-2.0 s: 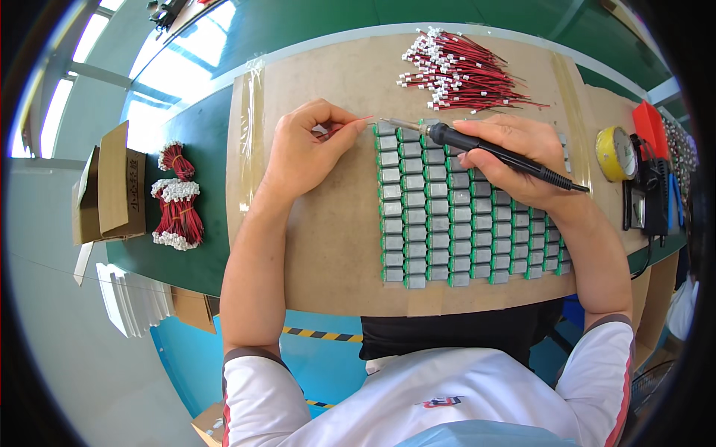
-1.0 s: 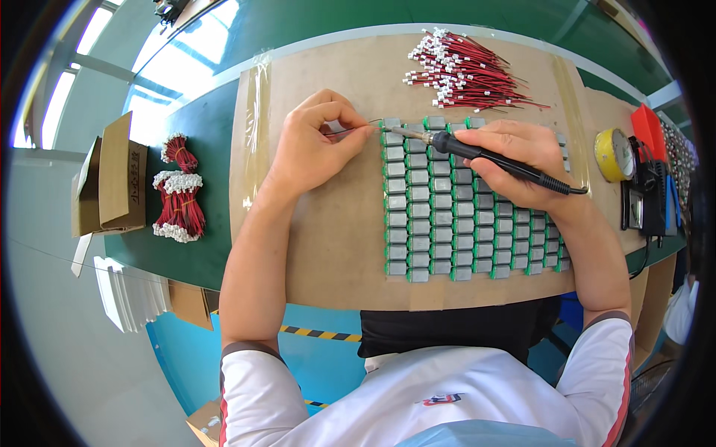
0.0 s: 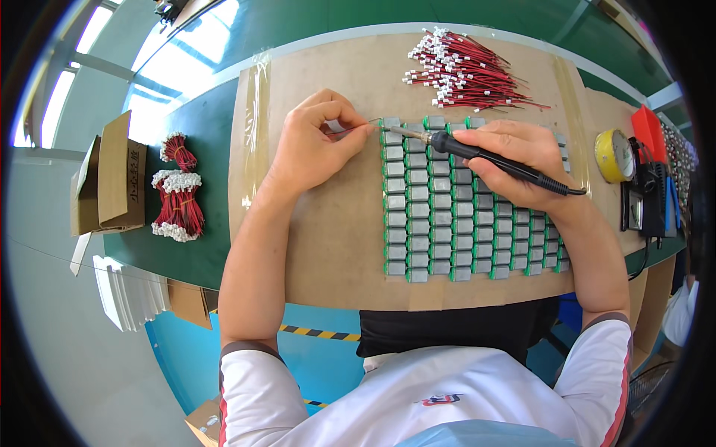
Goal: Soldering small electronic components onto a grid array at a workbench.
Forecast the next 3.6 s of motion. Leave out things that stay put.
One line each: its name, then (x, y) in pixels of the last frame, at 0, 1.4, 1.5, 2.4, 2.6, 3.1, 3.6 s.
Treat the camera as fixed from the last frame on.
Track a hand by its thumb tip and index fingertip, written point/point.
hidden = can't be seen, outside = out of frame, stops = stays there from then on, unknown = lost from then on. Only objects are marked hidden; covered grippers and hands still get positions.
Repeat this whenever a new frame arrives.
black soldering iron: (481, 154) (539, 85) (543, 87) (533, 85) (535, 90) stops
left hand: (364, 130)/(361, 129) (363, 129)/(355, 130) (363, 128)/(355, 129) (69, 184)/(76, 93) (53, 259)/(36, 160) (81, 277)/(58, 201) (63, 317)/(31, 240)
right hand: (476, 165)/(461, 132) (527, 90)/(526, 77) (531, 97)/(529, 83) (519, 101)/(519, 83) (518, 101)/(516, 84) (523, 96)/(519, 82) (526, 94)/(520, 82)

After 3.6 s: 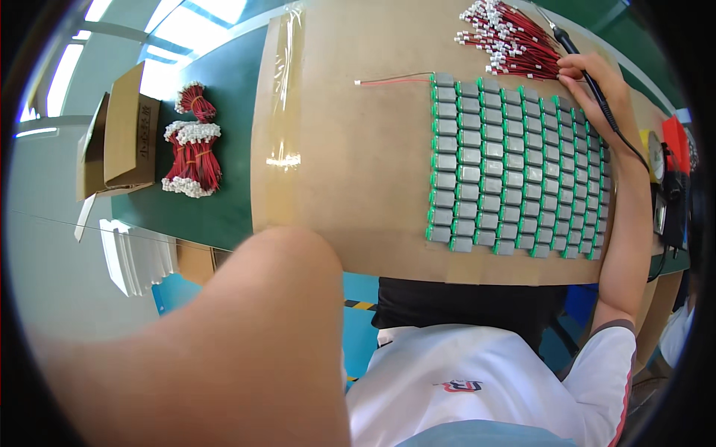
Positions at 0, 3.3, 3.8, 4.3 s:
black soldering iron: (585, 73) (607, 83) (605, 81) (622, 86)
right hand: (571, 75)/(566, 62) (591, 85)/(586, 68) (599, 89)/(593, 71) (610, 88)/(609, 67)

